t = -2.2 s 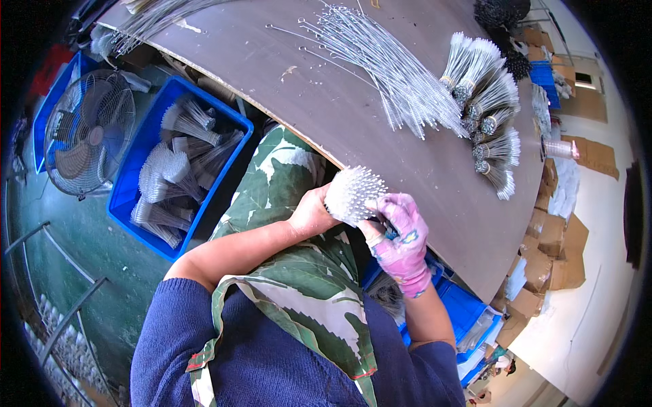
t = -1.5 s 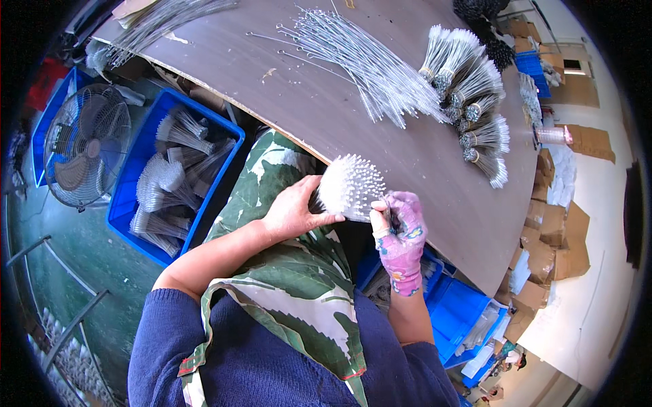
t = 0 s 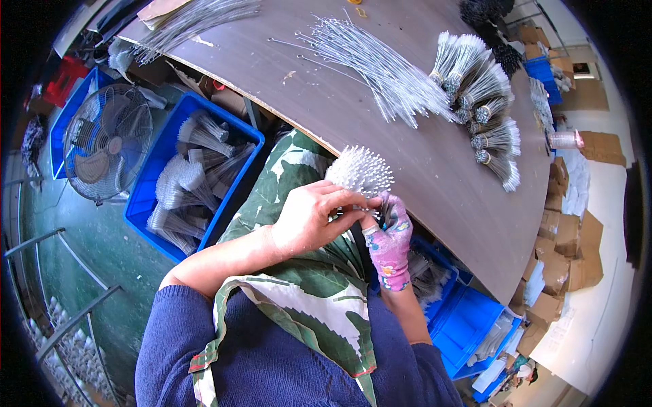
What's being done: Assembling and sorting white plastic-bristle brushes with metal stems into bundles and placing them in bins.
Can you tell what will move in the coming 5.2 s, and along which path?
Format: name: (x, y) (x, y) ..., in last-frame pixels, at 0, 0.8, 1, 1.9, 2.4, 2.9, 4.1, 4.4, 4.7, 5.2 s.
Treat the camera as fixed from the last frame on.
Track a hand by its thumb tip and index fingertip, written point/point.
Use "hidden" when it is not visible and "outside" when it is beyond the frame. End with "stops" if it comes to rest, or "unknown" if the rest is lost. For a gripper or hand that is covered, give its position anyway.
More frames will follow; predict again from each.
bundle of white-bristle wire brushes: (359, 175) (359, 174) (359, 174) (356, 176) (362, 178) (362, 178) (361, 187) (363, 184) (364, 187) (367, 188)
left hand: (361, 216)/(368, 203) (354, 214)/(361, 207) (354, 217)/(360, 209) (349, 226)/(359, 205) (354, 220)/(370, 216) (355, 227)/(365, 223) (291, 180)/(291, 188) (341, 226)/(353, 213) (354, 233)/(366, 216) (358, 238)/(361, 227)
right hand: (361, 214)/(371, 202) (358, 216)/(363, 204) (358, 217)/(363, 202) (361, 217)/(368, 206) (358, 226)/(361, 213) (358, 228)/(361, 211) (370, 218)/(376, 209) (371, 223)/(376, 214) (374, 238)/(378, 224) (386, 236)/(377, 230)

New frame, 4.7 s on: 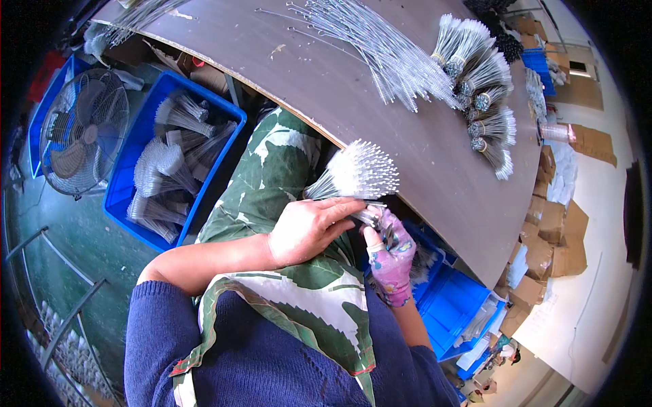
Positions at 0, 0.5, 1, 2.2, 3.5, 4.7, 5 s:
bundle of white-bristle wire brushes: (358, 173) (361, 175) (363, 183) (364, 183) (329, 171) stops
small thread snips: hidden hidden hidden (379, 242) (374, 190) (375, 186) (374, 179)
left hand: (347, 222)/(360, 205) (351, 227)/(354, 216) (355, 229)/(360, 222) (360, 227)/(359, 227) (333, 176)/(339, 162) (329, 183)/(338, 168) (328, 181)/(336, 166)
right hand: (368, 228)/(371, 213) (381, 226)/(371, 219) (377, 243)/(375, 231) (374, 241)/(378, 231) (369, 191)/(370, 173) (381, 183)/(374, 200) (380, 177)/(373, 197)

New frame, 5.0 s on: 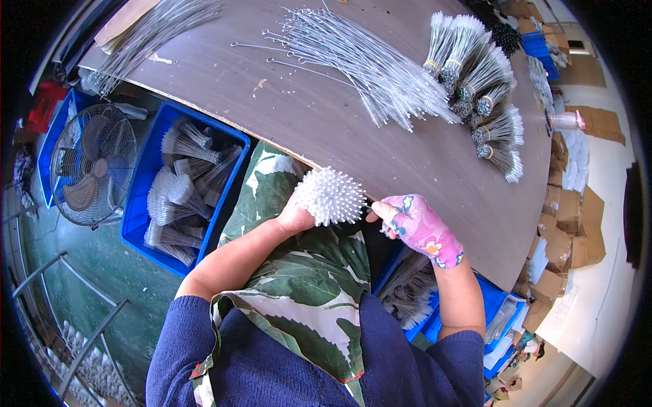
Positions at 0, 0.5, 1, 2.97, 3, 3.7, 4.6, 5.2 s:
bundle of white-bristle wire brushes: (331, 196) (331, 197) (332, 197) (343, 200) (343, 201) (345, 201) (346, 200) (341, 196)
small thread snips: (373, 206) (372, 208) (380, 206) (392, 211) (394, 211) (367, 231) (359, 230) (371, 235)
right hand: (378, 205)/(374, 223) (375, 205)/(374, 226) (385, 202)/(383, 219) (390, 212)/(395, 192) (395, 212)/(395, 195) (375, 228)/(368, 240) (360, 227)/(364, 244) (379, 234)/(369, 248)

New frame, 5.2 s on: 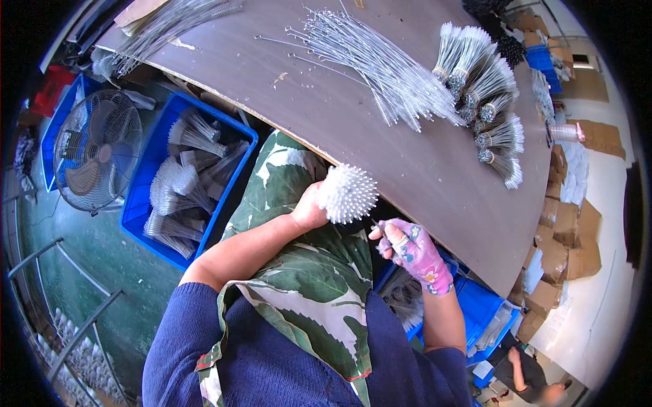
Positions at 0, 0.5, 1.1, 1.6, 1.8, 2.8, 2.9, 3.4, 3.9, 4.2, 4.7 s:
bundle of white-bristle wire brushes: (346, 194) (351, 195) (398, 205) (372, 219) (364, 217) (414, 213) (415, 214) (402, 209) (402, 200) (392, 202) (377, 201)
small thread snips: (378, 228) (389, 210) (448, 224) (420, 248) (411, 245) (474, 229) (475, 233) (462, 221) (469, 216) hidden hidden
left hand: (342, 201)/(347, 191) (356, 216)/(373, 195) (379, 247)/(391, 217) (365, 222)/(380, 200) (361, 221)/(372, 199) (407, 240)/(411, 225) (410, 241)/(414, 224) (400, 229)/(404, 219) (397, 229)/(403, 216) (389, 227)/(392, 205) (386, 230)/(382, 205)
right hand: (386, 227)/(375, 241) (365, 223)/(385, 175) (427, 223)/(440, 193) (384, 266)/(422, 205) (376, 263)/(411, 197) (453, 226)/(464, 211) (453, 229)/(464, 214) (447, 216)/(457, 202) (448, 208)/(460, 208) (445, 225)/(451, 207) (424, 187)/(439, 193)

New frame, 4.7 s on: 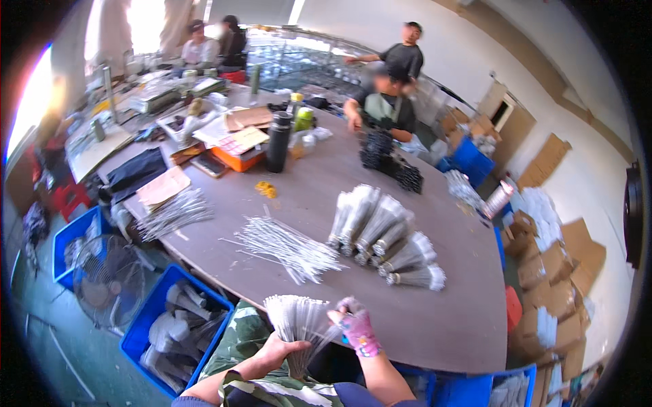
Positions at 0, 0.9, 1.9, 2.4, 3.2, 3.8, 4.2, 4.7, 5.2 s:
bundle of white-bristle wire brushes: (300, 328) (288, 317) (290, 320) (286, 313) (313, 320) (307, 333) (301, 330) (295, 328) (294, 327)
left hand: (310, 345)/(308, 332) (297, 331)/(300, 322) (300, 336)/(304, 325) (300, 329)/(302, 320) (319, 334)/(318, 321) (307, 345)/(313, 339) (303, 342)/(308, 336) (296, 339)/(307, 332) (296, 339)/(303, 332)
right hand: (330, 313)/(342, 313) (325, 311)/(330, 302) (324, 313)/(320, 297) (312, 302)/(316, 303) (324, 256)/(318, 261) (330, 304)/(326, 302) (319, 300)/(318, 299) (324, 315)/(323, 304) (315, 313)/(316, 301)

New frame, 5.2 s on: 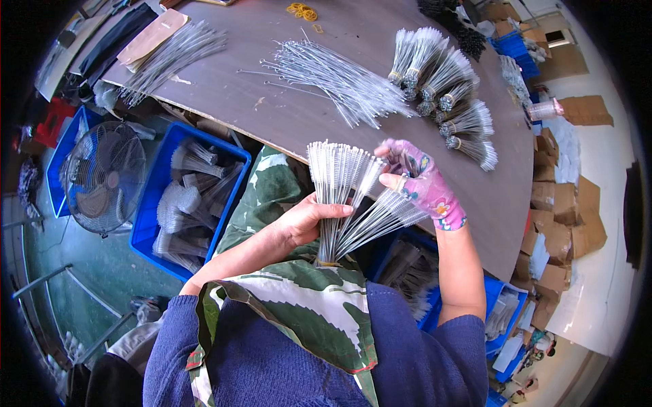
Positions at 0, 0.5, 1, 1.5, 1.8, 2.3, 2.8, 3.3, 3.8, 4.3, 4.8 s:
bundle of white-bristle wire brushes: (346, 193) (349, 193) (355, 195) (350, 190) (365, 179) (350, 173) (361, 201) (361, 202) (368, 202) (376, 207) (379, 206)
left hand: (348, 209)/(353, 198) (348, 207)/(354, 197) (360, 210)/(363, 198) (348, 204)/(361, 185) (360, 199)/(362, 186) (359, 204)/(364, 189) (363, 213)/(368, 207) (349, 213)/(366, 202) (369, 219)/(372, 209) (377, 231)/(378, 215) (377, 232)/(378, 218)
right hand: (381, 177)/(381, 160) (385, 175)/(389, 166) (360, 162)/(362, 148) (393, 176)/(393, 172) (383, 132)/(395, 151) (361, 163)/(357, 138) (405, 193)/(413, 185) (402, 186)/(396, 170) (394, 181)/(388, 165) (394, 179)/(394, 183) (403, 179)/(398, 177)

